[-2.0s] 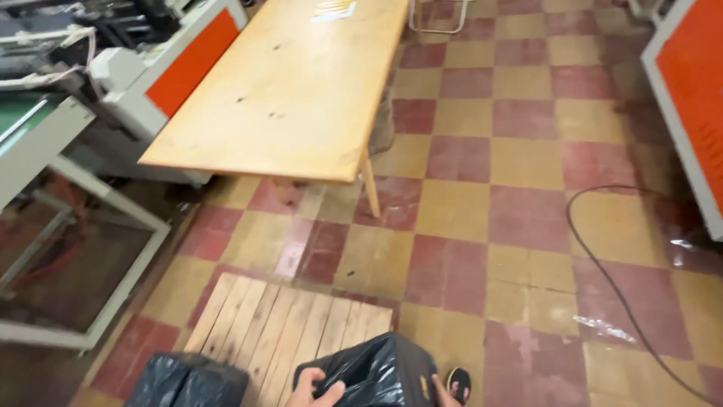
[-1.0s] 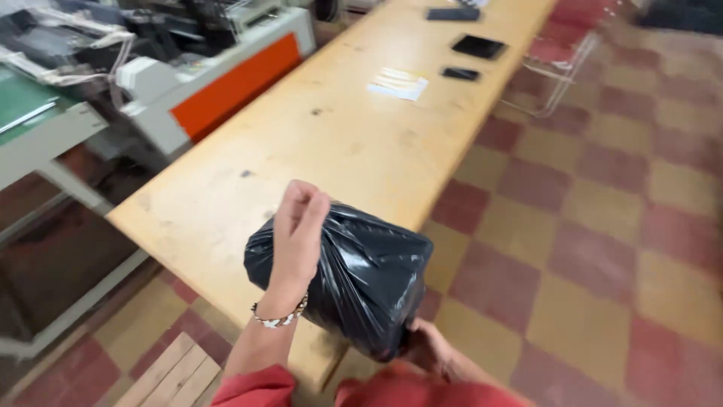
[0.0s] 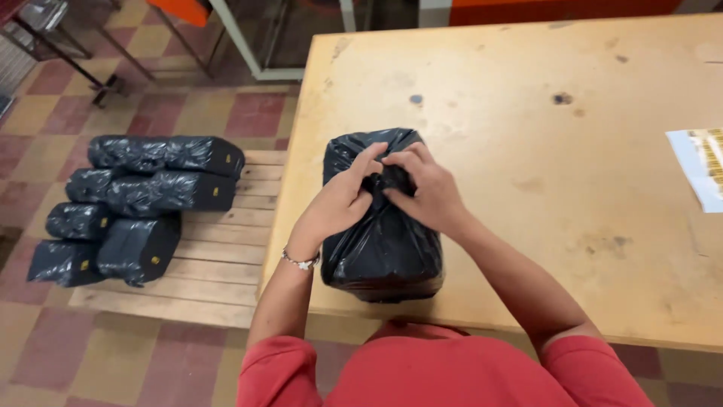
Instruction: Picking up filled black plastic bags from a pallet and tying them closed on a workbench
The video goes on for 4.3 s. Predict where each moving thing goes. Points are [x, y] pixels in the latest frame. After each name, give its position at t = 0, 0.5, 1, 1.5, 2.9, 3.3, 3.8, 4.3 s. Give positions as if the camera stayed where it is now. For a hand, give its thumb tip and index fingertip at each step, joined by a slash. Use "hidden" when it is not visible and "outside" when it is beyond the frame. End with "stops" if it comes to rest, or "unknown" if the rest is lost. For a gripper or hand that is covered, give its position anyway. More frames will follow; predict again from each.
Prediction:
large filled black plastic bag: [382, 220] [388, 211] [422, 208] [450, 198] [389, 216] [389, 214] [394, 213] [405, 216]
thin metal hex key: [691, 237] [691, 237] [691, 237] hidden [400, 204] [400, 198] [402, 183] [417, 180]
left hand: [364, 194]/[381, 140] [389, 185]/[392, 172] [423, 179]/[435, 165] [442, 180]/[442, 176] [411, 177]/[420, 172] [413, 175]/[422, 172] stops
right hand: [387, 196]/[386, 161] [412, 194]/[413, 173] [485, 197]/[488, 181] [676, 235]/[691, 245] [445, 223]/[428, 202] [445, 223]/[427, 201] [440, 215]/[427, 191] [430, 210]/[425, 188]

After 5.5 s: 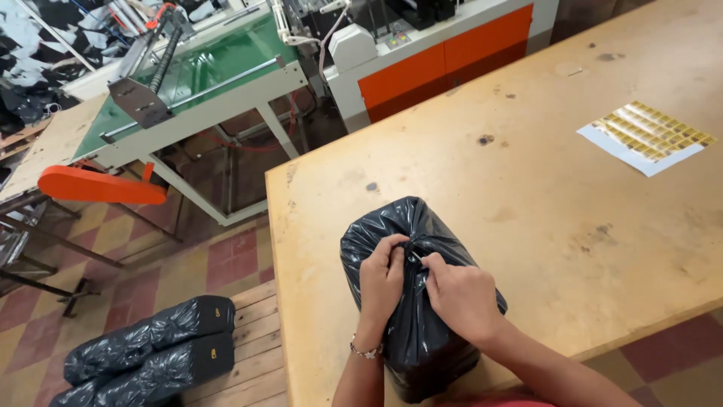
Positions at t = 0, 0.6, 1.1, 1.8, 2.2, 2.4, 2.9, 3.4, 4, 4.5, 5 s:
large filled black plastic bag: [416, 294] [414, 291] [421, 289] [407, 293] [386, 302] [395, 295] [403, 288] [397, 303] [382, 296] [382, 296] hidden
thin metal hex key: [418, 257] [422, 241] [425, 228] [399, 257] [416, 258] [425, 258] [454, 260] hidden hidden [442, 215] [442, 215]
left hand: [398, 249]/[408, 240] [403, 245]/[397, 223] [402, 241]/[400, 238] [373, 273]/[363, 254] [279, 269]/[277, 282] [356, 280]/[346, 285] [433, 336]/[419, 349] [352, 357]/[323, 310] [566, 394]/[564, 383] [541, 352]/[527, 364] unknown
right hand: [433, 272]/[427, 262] [420, 258]/[420, 249] [435, 240]/[425, 229] [405, 257]/[400, 249] [445, 214]/[439, 213] [474, 210]/[461, 204] [456, 248]/[433, 247] [499, 221]/[500, 224] [464, 225]/[453, 228] [467, 240]/[458, 228] [721, 315]/[719, 315]

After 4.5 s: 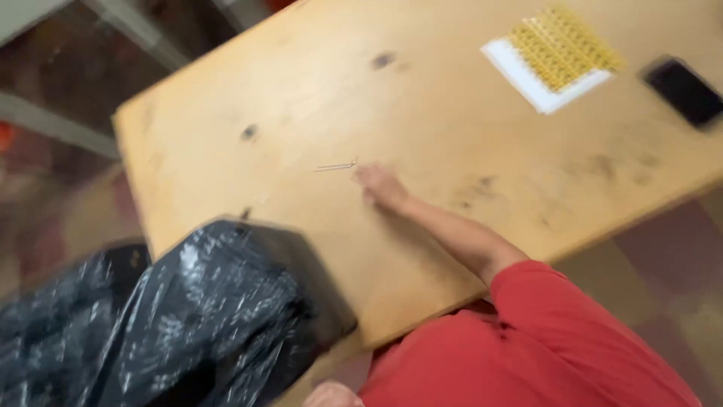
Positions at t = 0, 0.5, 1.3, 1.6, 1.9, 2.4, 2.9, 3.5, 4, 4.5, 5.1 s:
right hand: [367, 188]/[358, 176] [575, 261]/[574, 260] outside outside outside outside outside outside outside outside outside

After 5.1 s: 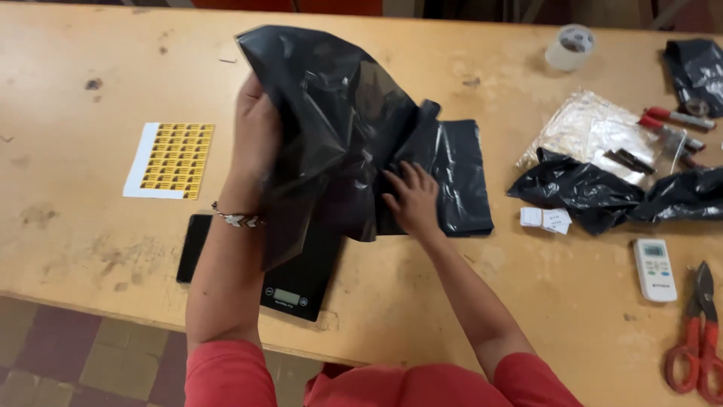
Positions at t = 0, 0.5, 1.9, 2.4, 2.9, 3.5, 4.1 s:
single black plastic bag: [333, 136] outside outside outside outside outside outside
left hand: [285, 85]/[294, 76] outside outside outside outside outside outside
right hand: [385, 194]/[388, 172] [130, 367]/[132, 296] outside outside outside outside outside

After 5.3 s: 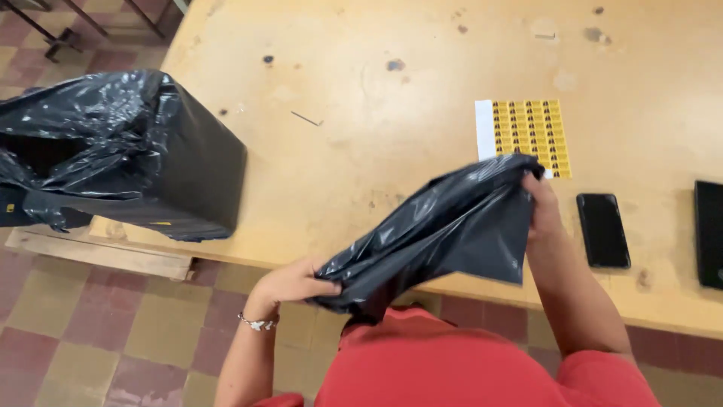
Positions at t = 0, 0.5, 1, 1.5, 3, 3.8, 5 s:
large filled black plastic bag: [124, 153] [124, 153] [124, 153] [124, 153] [124, 153] [127, 163] [151, 162]
single black plastic bag: [435, 235] [397, 222] [393, 219] [391, 210] [385, 176] [376, 148] [376, 148]
left hand: [340, 280]/[344, 269] [270, 197]/[286, 192] [350, 226]/[347, 230] [350, 201]/[352, 195] [363, 179]/[359, 154] [129, 189]/[90, 173] [103, 203]/[49, 178]
right hand: [505, 196]/[494, 178] [496, 197]/[492, 206] [427, 207]/[431, 209] [423, 195]/[426, 199] [414, 198]/[414, 159] [74, 184]/[61, 173] [170, 173]/[181, 186]

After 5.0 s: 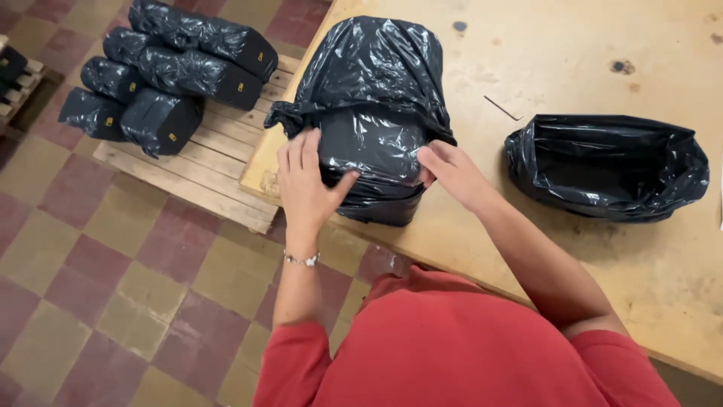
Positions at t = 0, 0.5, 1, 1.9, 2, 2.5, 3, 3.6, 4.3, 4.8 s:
single black plastic bag: [607, 166] [607, 166] [607, 166] [607, 166] [607, 166] [607, 166] [589, 183] [568, 202] [619, 174] [569, 180]
clear-wrapped black packet with white label: [371, 145] [410, 178] [493, 234] [537, 256] [533, 259] [541, 268] [629, 154] [583, 185] [596, 209] [575, 201]
left hand: [358, 173]/[317, 133] [363, 222]/[351, 223] [460, 236]/[443, 219] [477, 230]/[475, 239] [468, 232]/[469, 243] [488, 243]/[493, 255] [555, 113]/[563, 126] [566, 226]/[533, 230] [585, 112]/[584, 107] [573, 265]/[572, 252]
right hand: [420, 151]/[420, 167] [471, 200]/[470, 202] [570, 225]/[566, 224] [588, 272]/[595, 267] [584, 270]/[587, 264] [574, 284]/[574, 252] [675, 145]/[672, 134] [624, 166]/[628, 164] [632, 192]/[631, 182] [601, 173]/[598, 178]

